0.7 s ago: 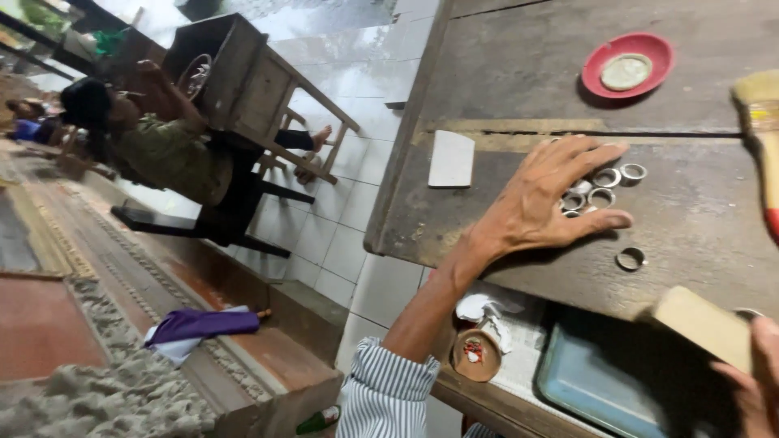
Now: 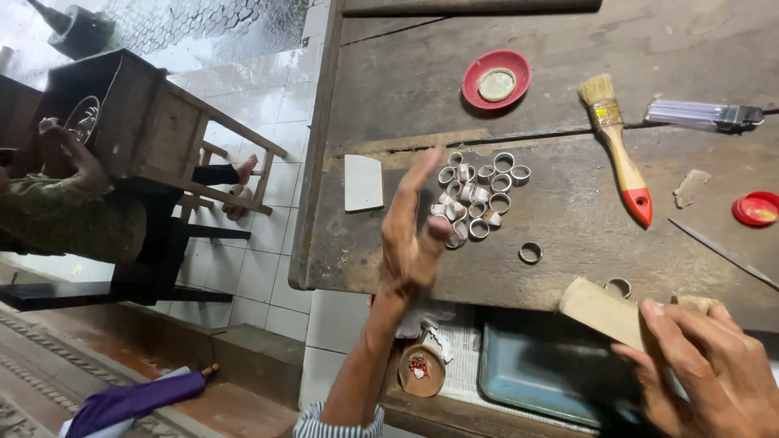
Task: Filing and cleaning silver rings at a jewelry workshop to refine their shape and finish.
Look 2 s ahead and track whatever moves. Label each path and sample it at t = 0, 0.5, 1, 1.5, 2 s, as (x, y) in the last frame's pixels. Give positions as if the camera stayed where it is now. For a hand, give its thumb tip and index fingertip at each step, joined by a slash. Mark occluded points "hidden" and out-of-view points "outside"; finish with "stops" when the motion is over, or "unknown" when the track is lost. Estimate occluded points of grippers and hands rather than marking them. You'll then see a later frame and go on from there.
wooden block scrub brush: (609, 315) (568, 338) (396, 260) (416, 243) (416, 243)
silver ring: (618, 288) (618, 288) (630, 292) (651, 314) (673, 337)
left hand: (437, 228)/(430, 154) (525, 346)/(518, 311) (383, 291)/(354, 276) (416, 303)/(404, 285) (640, 347)/(646, 315)
right hand: (624, 352)/(650, 306) (642, 392)/(647, 338) (651, 317)/(623, 290) (688, 350)/(641, 320) (710, 377)/(684, 345)

